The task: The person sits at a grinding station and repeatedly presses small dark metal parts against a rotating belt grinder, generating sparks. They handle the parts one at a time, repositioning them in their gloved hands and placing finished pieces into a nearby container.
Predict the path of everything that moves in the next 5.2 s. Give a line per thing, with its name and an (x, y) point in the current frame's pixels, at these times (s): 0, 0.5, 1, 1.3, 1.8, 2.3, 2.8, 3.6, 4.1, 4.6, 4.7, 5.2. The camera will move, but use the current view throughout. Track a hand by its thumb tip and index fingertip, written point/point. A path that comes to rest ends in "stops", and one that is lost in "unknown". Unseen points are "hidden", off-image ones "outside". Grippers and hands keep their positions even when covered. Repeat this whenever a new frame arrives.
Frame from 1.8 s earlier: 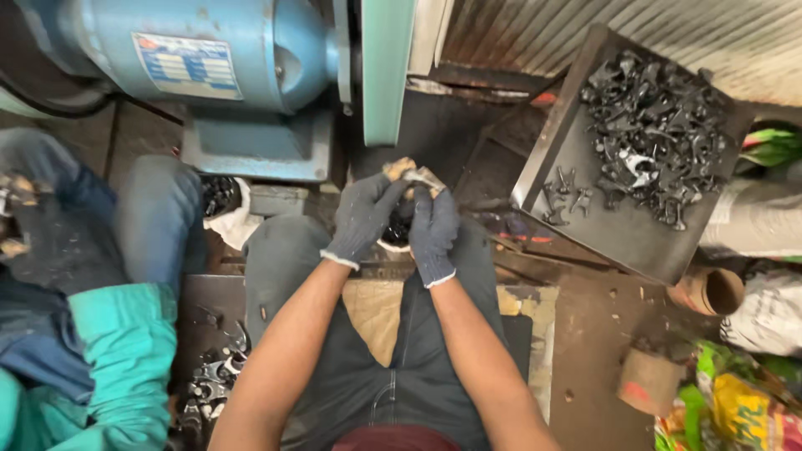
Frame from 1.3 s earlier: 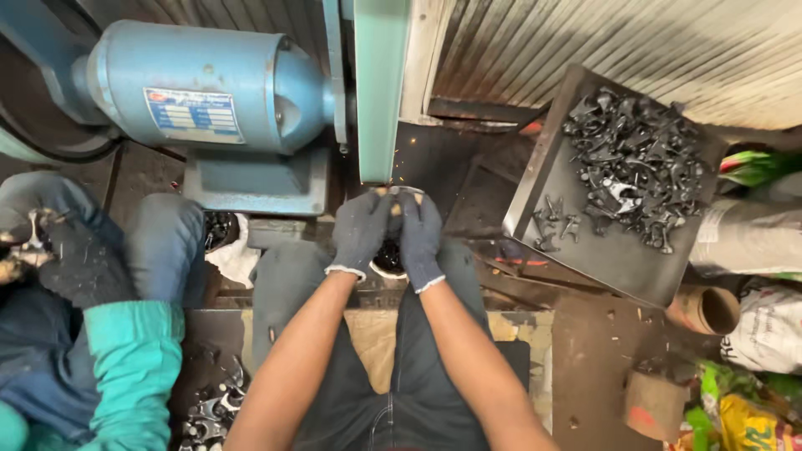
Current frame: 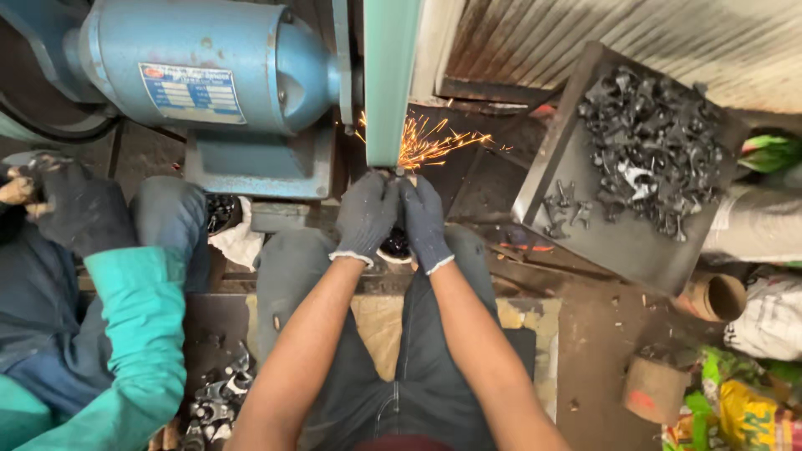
dark forked metal part: (399, 173) (395, 195) (381, 174) (397, 180) (413, 174) (397, 216) (382, 178) (385, 173) (385, 177) (400, 188) (404, 186) (398, 167)
left hand: (393, 184)/(387, 184) (380, 202)/(374, 189) (373, 181)/(366, 190) (386, 186)/(378, 195) (402, 178)/(400, 178) (390, 215)/(396, 223) (374, 182)/(377, 195) (377, 176)/(375, 185) (377, 185)/(381, 197) (388, 198)/(382, 202) (393, 199)/(388, 205) (399, 191)/(404, 190)
right hand: (404, 185)/(400, 181) (400, 202)/(396, 198) (388, 178)/(386, 178) (406, 184)/(401, 186) (420, 182)/(420, 171) (392, 237)/(390, 201) (381, 182)/(373, 179) (381, 190)/(376, 175) (383, 191)/(377, 186) (399, 199)/(400, 178) (407, 196)/(416, 170) (413, 162)/(413, 149)

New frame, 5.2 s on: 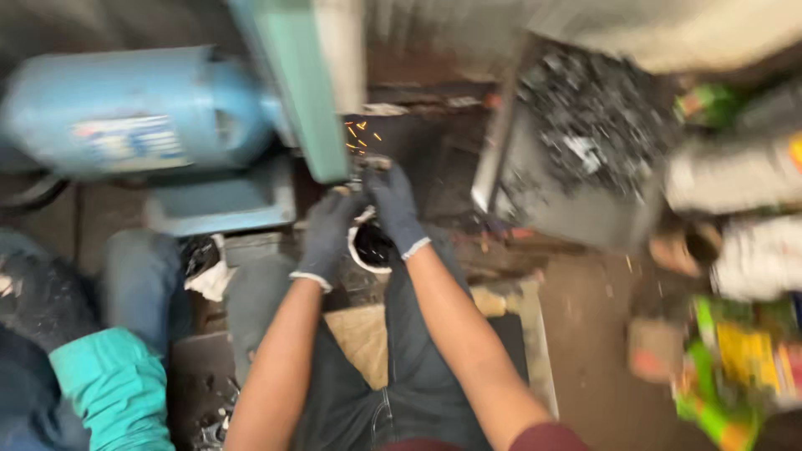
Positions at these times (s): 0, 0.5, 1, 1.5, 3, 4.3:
dark forked metal part: (525, 169) (530, 160) (369, 231) (346, 212) (362, 209) (353, 202)
left hand: (358, 202)/(364, 200) (387, 252)/(381, 246) (382, 242)/(371, 230) (337, 210)/(323, 218) (360, 210)/(346, 214) (344, 216)/(336, 216)
right hand: (369, 172)/(367, 160) (511, 168)/(529, 155) (373, 230)/(383, 207) (349, 205)/(341, 202) (374, 210)/(371, 198) (361, 205)/(355, 203)

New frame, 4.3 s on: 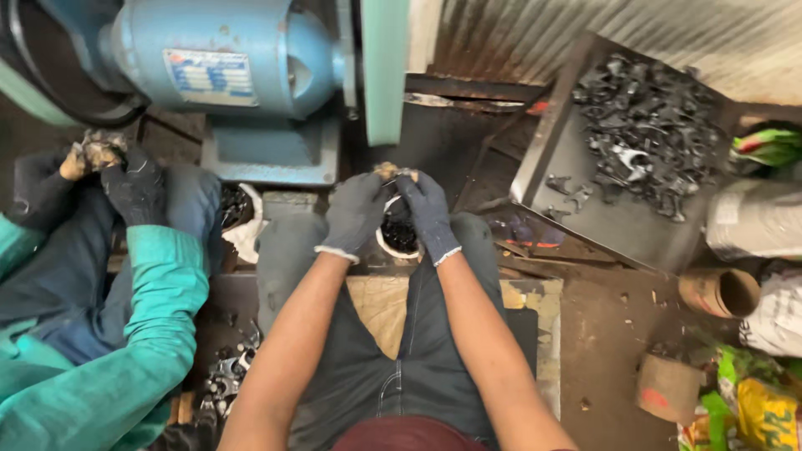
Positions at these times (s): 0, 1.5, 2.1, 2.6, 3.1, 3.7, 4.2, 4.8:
dark forked metal part: (399, 174) (405, 174) (394, 177) (387, 162) (385, 162) (388, 167) (400, 175) (406, 152)
left hand: (387, 187)/(379, 186) (397, 172)/(390, 175) (386, 183)/(388, 194) (381, 169)/(386, 172) (378, 164)/(373, 177) (374, 169)/(379, 183) (386, 183)/(383, 192) (396, 167)/(407, 167)
right hand: (404, 180)/(399, 178) (404, 185)/(416, 163) (387, 194)/(382, 172) (383, 173)/(377, 160) (380, 173)/(374, 161) (383, 182)/(376, 173) (396, 191)/(399, 166) (413, 135)/(415, 128)

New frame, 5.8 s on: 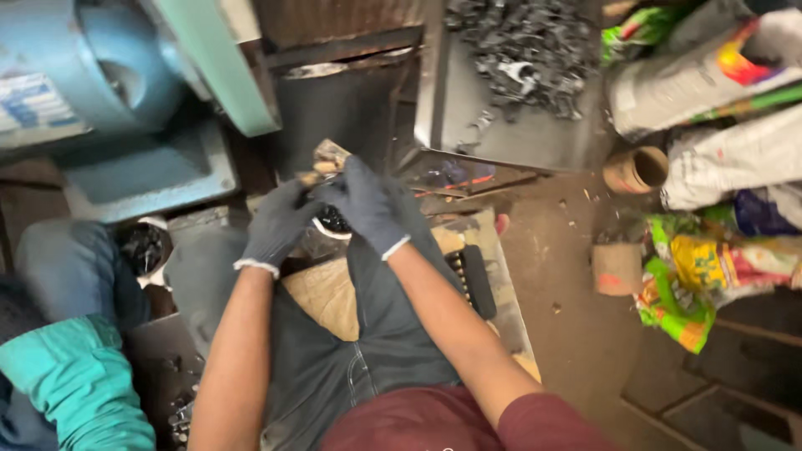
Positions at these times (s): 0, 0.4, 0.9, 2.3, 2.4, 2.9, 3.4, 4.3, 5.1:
dark forked metal part: (323, 179) (294, 157) (271, 149) (282, 146) (277, 141) (287, 146) (290, 153) (286, 142) (296, 177)
left hand: (323, 198)/(319, 174) (292, 177)/(274, 177) (261, 150)/(264, 166) (274, 152)/(277, 150) (267, 150)/(278, 154) (286, 148)/(287, 157) (284, 168)/(277, 155) (284, 158)/(286, 168) (288, 175)/(280, 170)
right hand: (319, 191)/(338, 164) (307, 171)/(300, 175) (286, 152)/(286, 161) (298, 151)/(300, 147) (292, 150)/(296, 153) (309, 154)/(306, 160) (302, 161)/(297, 162) (303, 144)/(298, 144) (301, 197)/(297, 154)

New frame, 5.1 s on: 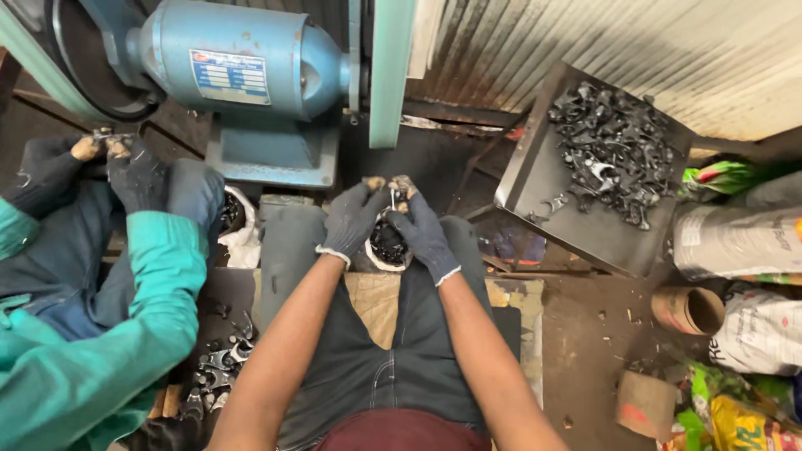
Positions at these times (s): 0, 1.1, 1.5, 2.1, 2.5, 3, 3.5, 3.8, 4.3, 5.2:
dark forked metal part: (393, 195) (390, 182) (382, 166) (382, 172) (399, 177) (398, 164) hidden hidden hidden hidden
dark forked metal part: (555, 204) (555, 204) (555, 204) (555, 204) (555, 204) (555, 204) (560, 205) (542, 178) (412, 209) (390, 170)
left hand: (386, 192)/(378, 187) (380, 186)/(377, 188) (380, 171)/(373, 175) (377, 177)/(384, 183) (391, 188)/(389, 194) (396, 178)/(406, 177) (402, 212)/(392, 211) (416, 219)/(408, 219) (408, 215)/(403, 197) (385, 172)/(378, 187)
right hand: (388, 214)/(397, 179) (390, 196)/(391, 169) (382, 181)/(376, 165) (378, 173)/(372, 170) (401, 185)/(401, 166) (410, 142)/(409, 135) (540, 195)/(563, 195) (539, 175)/(548, 172) (413, 211)/(421, 199) (396, 176)/(392, 178)

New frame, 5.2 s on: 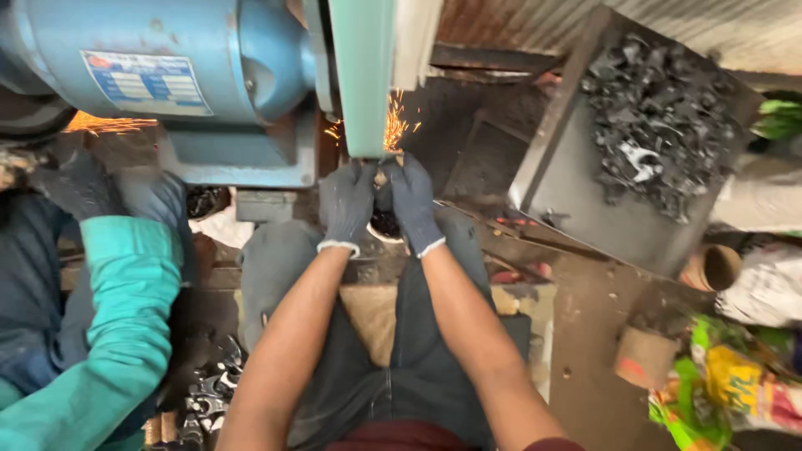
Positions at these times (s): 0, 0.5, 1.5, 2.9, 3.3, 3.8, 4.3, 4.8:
dark forked metal part: (378, 162) (373, 168) (373, 159) (368, 160) (382, 163) (394, 159) (386, 207) (369, 164)
left hand: (373, 163)/(366, 179) (365, 174)/(361, 168) (358, 162)/(364, 167) (360, 168)/(352, 182) (374, 172)/(366, 182) (388, 164)/(380, 172) (374, 202)/(382, 197) (359, 167)/(361, 178)
right hand: (388, 165)/(383, 165) (385, 176)/(381, 168) (376, 163)/(377, 162) (374, 165)/(373, 166) (393, 166)/(386, 166) (404, 163)/(404, 155) (382, 224)/(377, 187) (363, 170)/(356, 167)

